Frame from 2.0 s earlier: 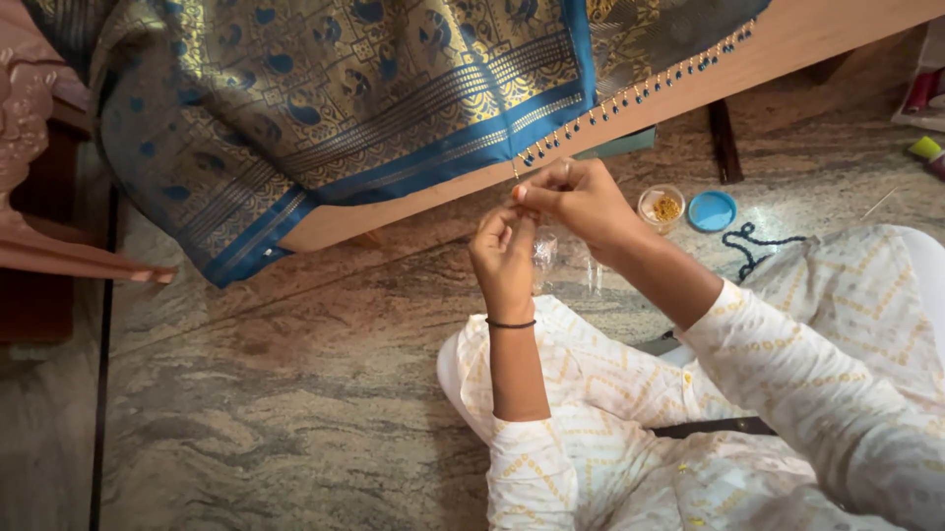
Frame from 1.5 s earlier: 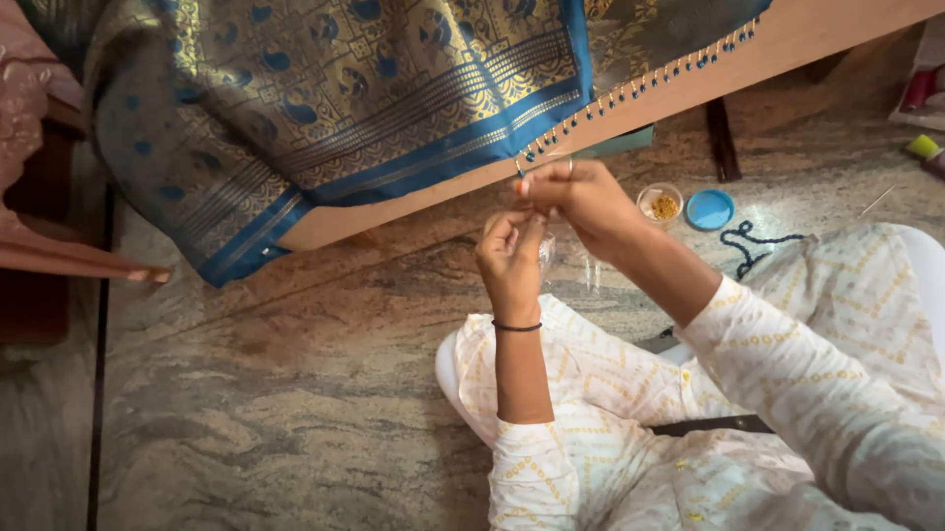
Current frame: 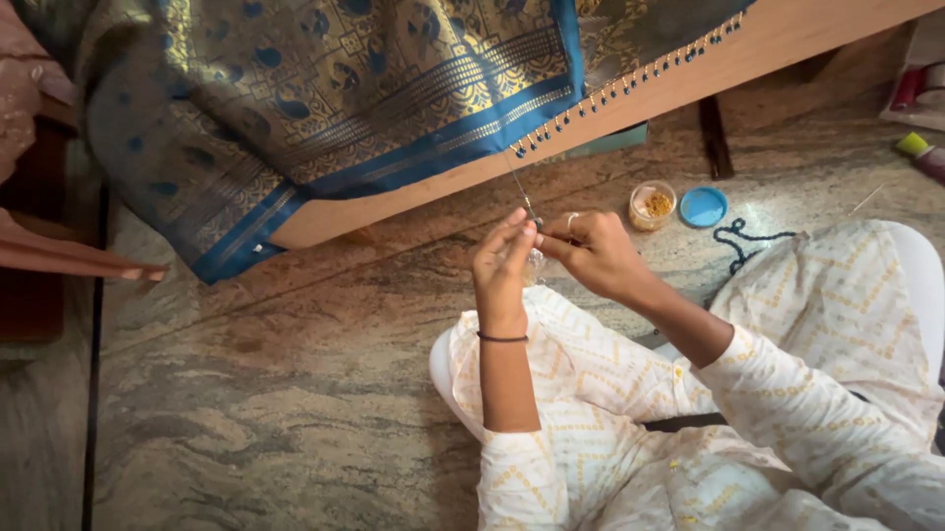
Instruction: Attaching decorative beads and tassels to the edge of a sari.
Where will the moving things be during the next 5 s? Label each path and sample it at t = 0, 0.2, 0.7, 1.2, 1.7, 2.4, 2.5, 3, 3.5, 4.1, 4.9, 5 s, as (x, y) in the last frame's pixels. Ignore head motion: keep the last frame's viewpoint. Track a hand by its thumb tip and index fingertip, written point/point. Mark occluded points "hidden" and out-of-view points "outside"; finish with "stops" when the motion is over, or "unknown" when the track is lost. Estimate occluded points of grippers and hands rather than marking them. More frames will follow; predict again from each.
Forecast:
thin sewing needle: (540, 233) (524, 251) (518, 254) hidden hidden hidden hidden hidden hidden hidden (600, 279) (603, 277)
teal sewing thread: (518, 183) (520, 181) (508, 176) hidden hidden (518, 203) (526, 204) (528, 192) (519, 166) (537, 207) (547, 191) (558, 205)
dark blue teardrop bead: (537, 221) hidden hidden hidden (505, 194) (536, 242) (542, 244) (547, 238) (526, 180) (531, 186) (585, 258) (589, 257)
left hand: (528, 231)/(528, 217) (519, 208)/(523, 201) (513, 198)/(516, 187) (512, 207)/(516, 208) (510, 203)/(508, 206) (546, 262)/(546, 258) (550, 264)/(550, 262) (560, 263)/(559, 264) (567, 267)/(567, 265) (560, 270)/(561, 272) (560, 214)/(566, 207) (577, 238)/(585, 233)
right hand: (540, 241)/(547, 242) (534, 245)/(535, 240) (528, 251)/(533, 249) (522, 192)/(507, 182) (526, 157)/(502, 157) (514, 164)/(491, 152) (543, 159)/(539, 154) (556, 244)/(549, 245) (539, 183)/(532, 186) (575, 287)/(559, 286) (608, 297)/(601, 299) (612, 296)/(602, 297)

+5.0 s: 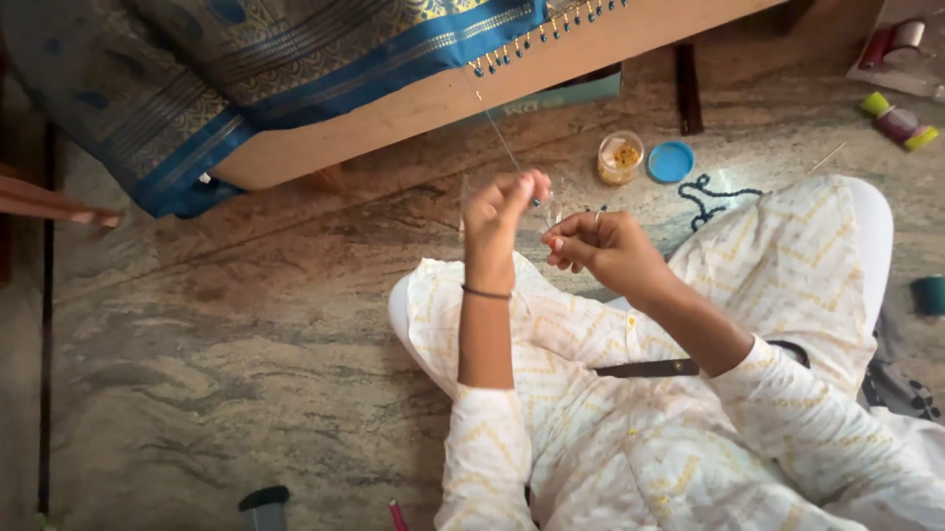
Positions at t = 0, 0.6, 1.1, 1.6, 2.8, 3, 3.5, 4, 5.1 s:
thin sewing needle: (549, 224) hidden hidden hidden (565, 197) (564, 201) (603, 136) hidden hidden
teal sewing thread: (505, 143) (522, 170) (537, 106) (576, 141) (552, 144) (547, 141) (557, 160) (566, 179) (495, 171)
dark blue teardrop bead: (536, 202) hidden hidden hidden hidden hidden (714, 376) hidden hidden
left hand: (522, 179)/(533, 175) (543, 230)/(556, 227) (535, 233)/(550, 227) (549, 273)/(562, 262) (673, 370)/(705, 339) (679, 364)/(704, 332) (623, 293)/(626, 295) (606, 239)/(602, 235) (527, 264)/(531, 260)
right hand: (557, 243)/(549, 245) (592, 224)/(561, 211) (578, 195)/(563, 181) (623, 192)/(610, 188) (588, 200)/(579, 193) (584, 206)/(575, 195) (635, 143)/(618, 128) (683, 198)/(668, 181) (582, 289)/(556, 284)

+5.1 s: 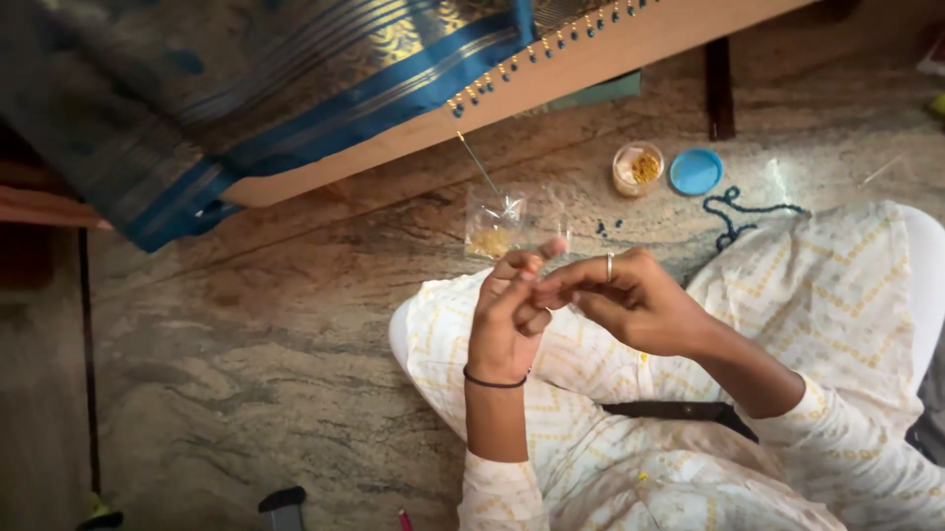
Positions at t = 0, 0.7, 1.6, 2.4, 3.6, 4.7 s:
teal sewing thread: (484, 174) (462, 174) (457, 170) (458, 169) (460, 161) (457, 155)
left hand: (520, 270)/(524, 265) (509, 303)/(514, 304) (446, 233)/(459, 221) (448, 231)/(463, 221) (452, 228)/(466, 219) (373, 222)/(414, 175)
right hand: (576, 298)/(549, 292) (526, 291)/(488, 286) (486, 244)/(490, 245) (488, 240)/(498, 244) (493, 238)/(498, 239) (481, 241)/(490, 241)

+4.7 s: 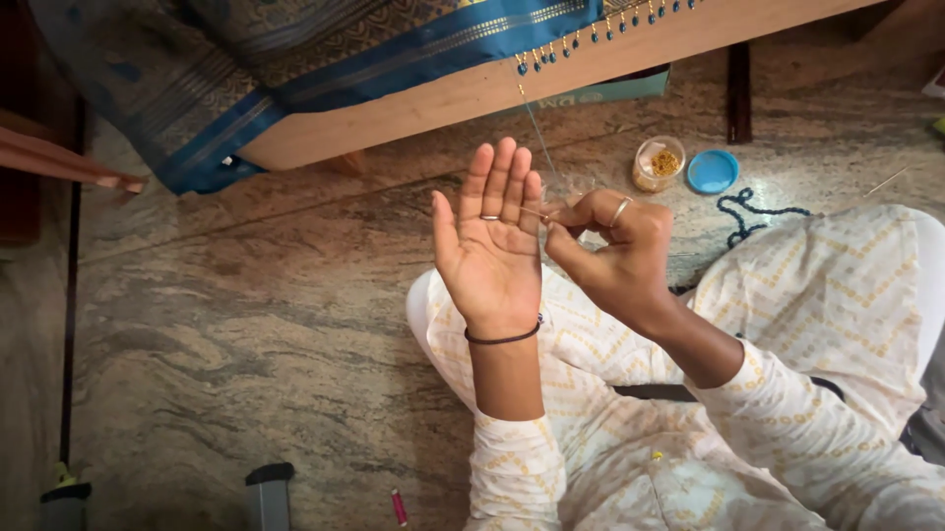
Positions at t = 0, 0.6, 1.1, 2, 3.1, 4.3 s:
thin sewing needle: (537, 214) (525, 231) (518, 232) (522, 223) (565, 184) hidden
teal sewing thread: (539, 133) (537, 138) (536, 138) (532, 136) hidden (571, 203)
left hand: (433, 197)/(485, 151) (417, 206)/(479, 154) (413, 207)/(477, 154) (415, 205)/(472, 155) (564, 197)/(556, 191) (730, 333)/(721, 329)
right hand: (552, 226)/(562, 226) (552, 236)/(564, 236) (542, 244)/(554, 236) (541, 232)/(546, 232) (583, 206)/(580, 161) (584, 301)/(578, 294)

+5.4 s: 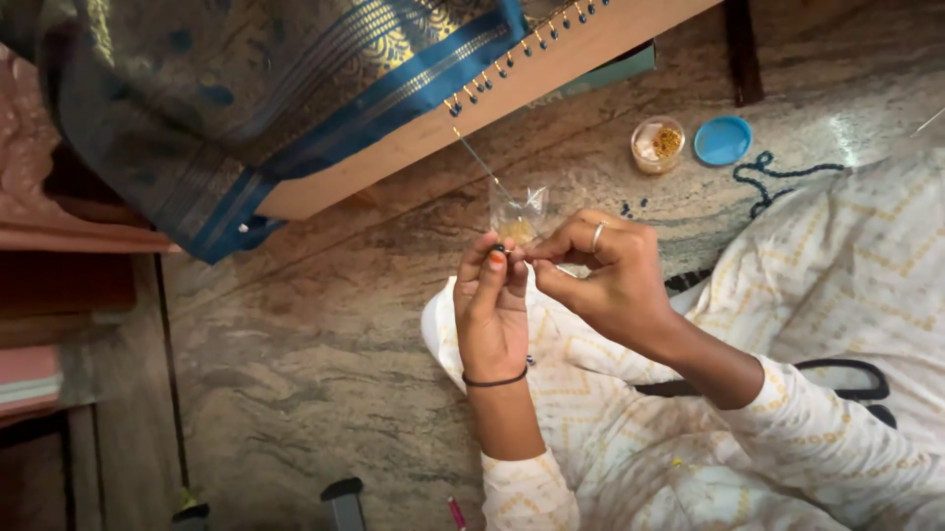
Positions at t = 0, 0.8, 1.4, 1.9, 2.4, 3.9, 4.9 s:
thin sewing needle: (523, 260) (529, 242) hidden hidden hidden (530, 281) (519, 314)
teal sewing thread: (481, 164) (475, 167) (447, 162) (406, 203) (364, 245) (466, 184) (462, 216)
dark blue teardrop bead: (499, 248) (527, 242) (437, 139) (394, 180) (350, 221) (484, 200) (478, 233)
left hand: (496, 261)/(489, 240) (515, 250)/(508, 229) (455, 186)/(449, 174) (694, 226)/(693, 201) (679, 208)/(667, 167) (511, 287)/(519, 270) (512, 330)/(509, 315)
right hand: (538, 262)/(536, 250) (551, 259)/(552, 253) (539, 301)/(530, 304) (454, 432)/(447, 421) (456, 415)/(468, 404) (544, 288)/(542, 276) (528, 318)/(528, 308)

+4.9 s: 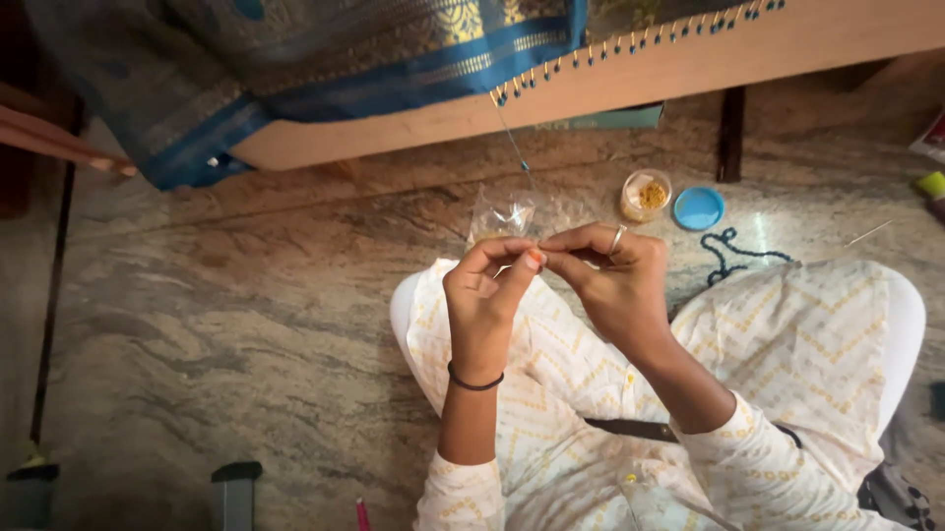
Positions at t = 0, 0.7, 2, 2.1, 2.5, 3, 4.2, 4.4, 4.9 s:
thin sewing needle: (540, 248) hidden (546, 150) (546, 152) (547, 158) (548, 153) (544, 159) stops
teal sewing thread: (515, 148) (517, 144) (543, 118) (544, 120) (546, 124) (548, 126) (540, 129) stops
dark blue teardrop bead: (524, 167) (521, 167) (547, 132) (548, 132) (547, 134) (549, 139) (543, 144) stops
left hand: (533, 258)/(531, 247) (509, 195)/(516, 186) (534, 143)/(537, 129) (534, 145)/(540, 130) (537, 149)/(540, 137) (534, 152)/(539, 135) (530, 157)/(535, 143) stops
right hand: (547, 254)/(549, 245) (575, 268)/(578, 265) (560, 164)/(555, 155) (553, 171)/(550, 163) (552, 171)/(547, 163) (553, 163)/(558, 156) (550, 176)/(575, 163) stops

